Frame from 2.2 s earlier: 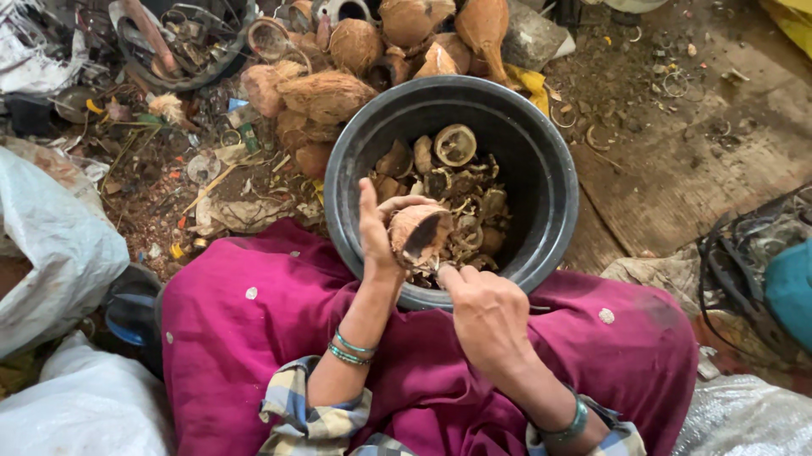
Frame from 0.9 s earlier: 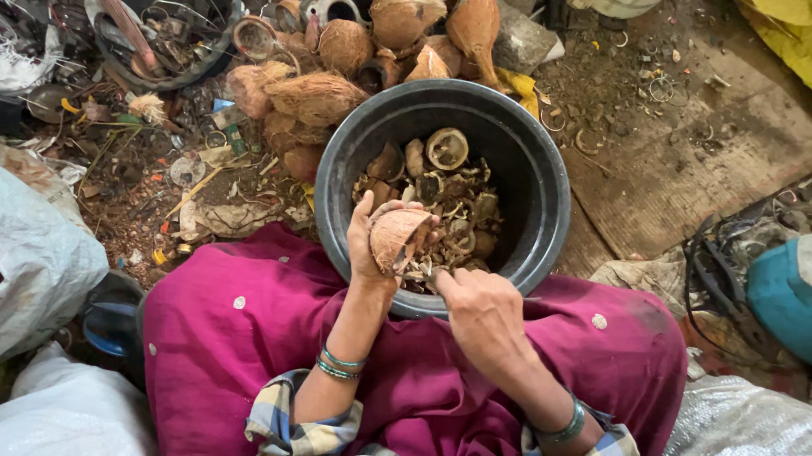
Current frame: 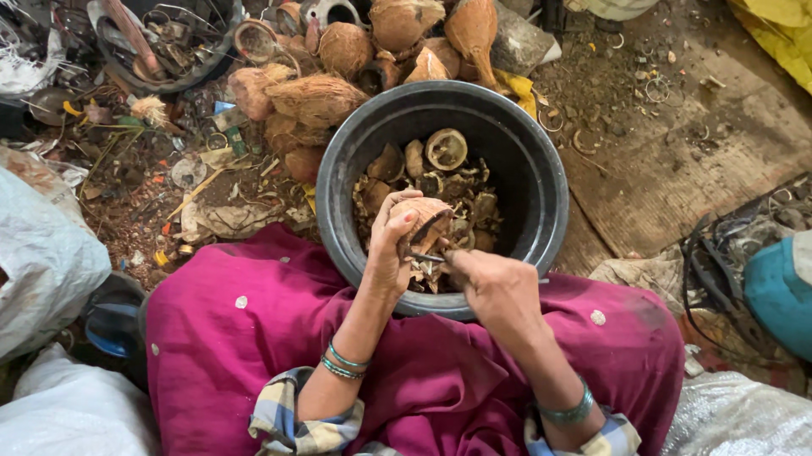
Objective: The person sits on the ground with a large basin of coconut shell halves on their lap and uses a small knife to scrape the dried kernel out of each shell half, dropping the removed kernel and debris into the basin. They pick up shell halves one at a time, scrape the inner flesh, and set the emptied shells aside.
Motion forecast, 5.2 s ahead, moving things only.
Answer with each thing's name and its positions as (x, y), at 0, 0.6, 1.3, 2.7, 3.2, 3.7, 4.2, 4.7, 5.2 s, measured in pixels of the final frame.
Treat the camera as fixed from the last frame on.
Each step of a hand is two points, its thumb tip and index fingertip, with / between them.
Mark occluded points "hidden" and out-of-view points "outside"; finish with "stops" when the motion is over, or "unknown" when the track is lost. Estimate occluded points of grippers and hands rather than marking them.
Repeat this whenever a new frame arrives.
coconut shell half: (425, 224) (430, 234) (400, 225) (374, 200) (392, 216) (407, 228) (405, 228) (384, 209) (407, 211)
small metal scraping knife: (434, 258) (437, 247) (421, 270) (412, 252) (455, 217) (428, 271) (413, 261) (399, 252) (447, 253)
left hand: (409, 215)/(417, 194) (411, 216)/(431, 211) (383, 210)/(389, 193) (387, 190)/(370, 179) (362, 191)/(384, 192) (380, 198)/(412, 200) (381, 203)/(400, 194) (364, 199)/(365, 192) (372, 195)/(397, 188)
right hand: (454, 273)/(452, 265) (461, 251)/(453, 243) (442, 284)/(436, 280) (444, 267)/(440, 267) (466, 234)/(472, 235) (452, 284)/(446, 274) (432, 289)/(425, 276) (426, 270)/(417, 263) (470, 264)/(464, 259)

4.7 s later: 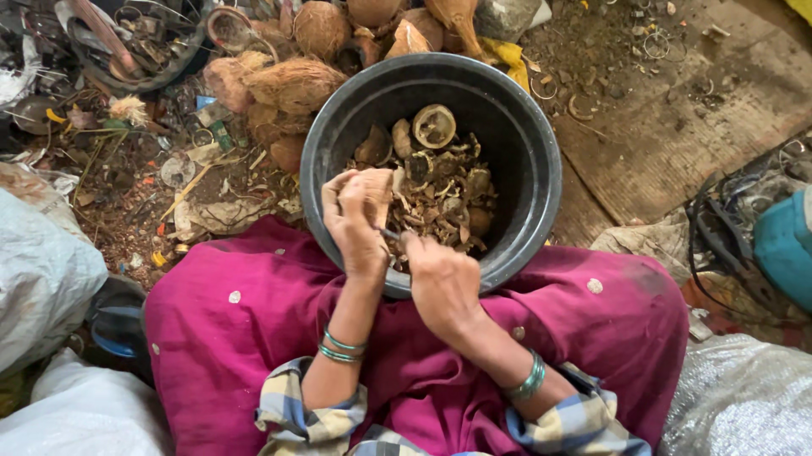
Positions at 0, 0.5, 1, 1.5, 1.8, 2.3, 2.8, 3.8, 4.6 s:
coconut shell half: (374, 194) (398, 194) (398, 226) (395, 228) (398, 226) (368, 207) (391, 225) (381, 204) (384, 219)
small metal scraping knife: (392, 236) (441, 234) (422, 257) (411, 269) (422, 253) (389, 245) (402, 266) (391, 244) (403, 257)
left hand: (352, 185)/(354, 177) (361, 180)/(386, 171) (343, 179)/(394, 195) (351, 179)/(402, 193) (352, 177)/(406, 194) (309, 188)/(363, 176) (341, 180)/(398, 191) (311, 177)/(378, 171) (333, 176)/(395, 184)
right hand: (420, 252)/(411, 246) (464, 243)/(458, 238) (451, 277)/(440, 270) (427, 281)/(437, 283) (424, 279)/(425, 275) (426, 256)/(419, 257) (430, 276)/(426, 276) (417, 258)/(417, 261) (433, 270)/(428, 268)

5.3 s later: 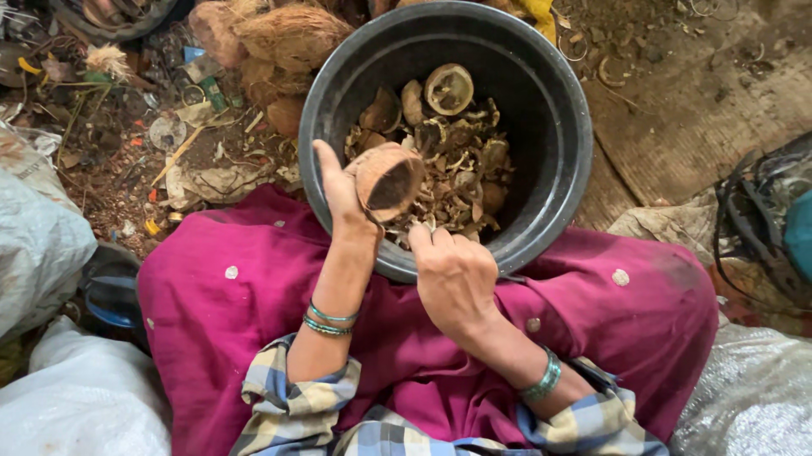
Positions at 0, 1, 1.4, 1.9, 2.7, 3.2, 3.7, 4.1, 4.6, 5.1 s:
coconut shell half: (388, 181) (395, 199) (393, 204) (370, 181) (365, 179) (401, 203) (367, 171) (364, 168) (355, 167) (362, 178)
small metal scraping knife: (414, 224) (419, 236) (409, 239) (387, 229) (411, 208) (416, 234) (389, 216) (382, 217) (433, 185) (401, 220)
left hand: (314, 144)/(392, 146) (343, 147)/(406, 161) (328, 150)/(408, 169) (289, 161)/(366, 143) (298, 158)/(362, 139) (334, 143)/(411, 172) (288, 155)/(356, 135) (277, 153)/(355, 133) (273, 154)/(340, 135) (294, 150)/(359, 136)
right hand: (426, 247)/(424, 247) (447, 252)/(439, 249) (424, 262)/(419, 251) (414, 245)/(411, 244) (434, 226)/(437, 227) (433, 255)/(428, 247) (416, 234)/(412, 232) (410, 237)/(407, 234) (458, 209)/(453, 203) (435, 231)/(428, 223)

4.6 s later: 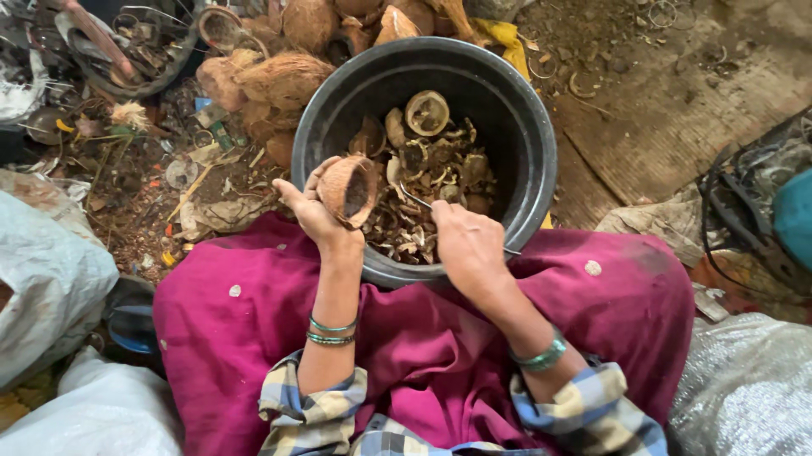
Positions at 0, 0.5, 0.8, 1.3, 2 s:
coconut shell half: (349, 190) (356, 200) (380, 179) (370, 199) (380, 218)
small metal scraping knife: (420, 200) (391, 233) (425, 194) (387, 231) (409, 244)
left hand: (273, 184)/(333, 162) (293, 179)/(351, 162) (332, 163)/(368, 155) (296, 168)/(361, 161) (316, 165)/(380, 182)
right hand: (445, 220)/(440, 216) (422, 241)/(415, 234) (447, 211)/(446, 199) (420, 250)/(411, 231) (449, 257)/(428, 243)

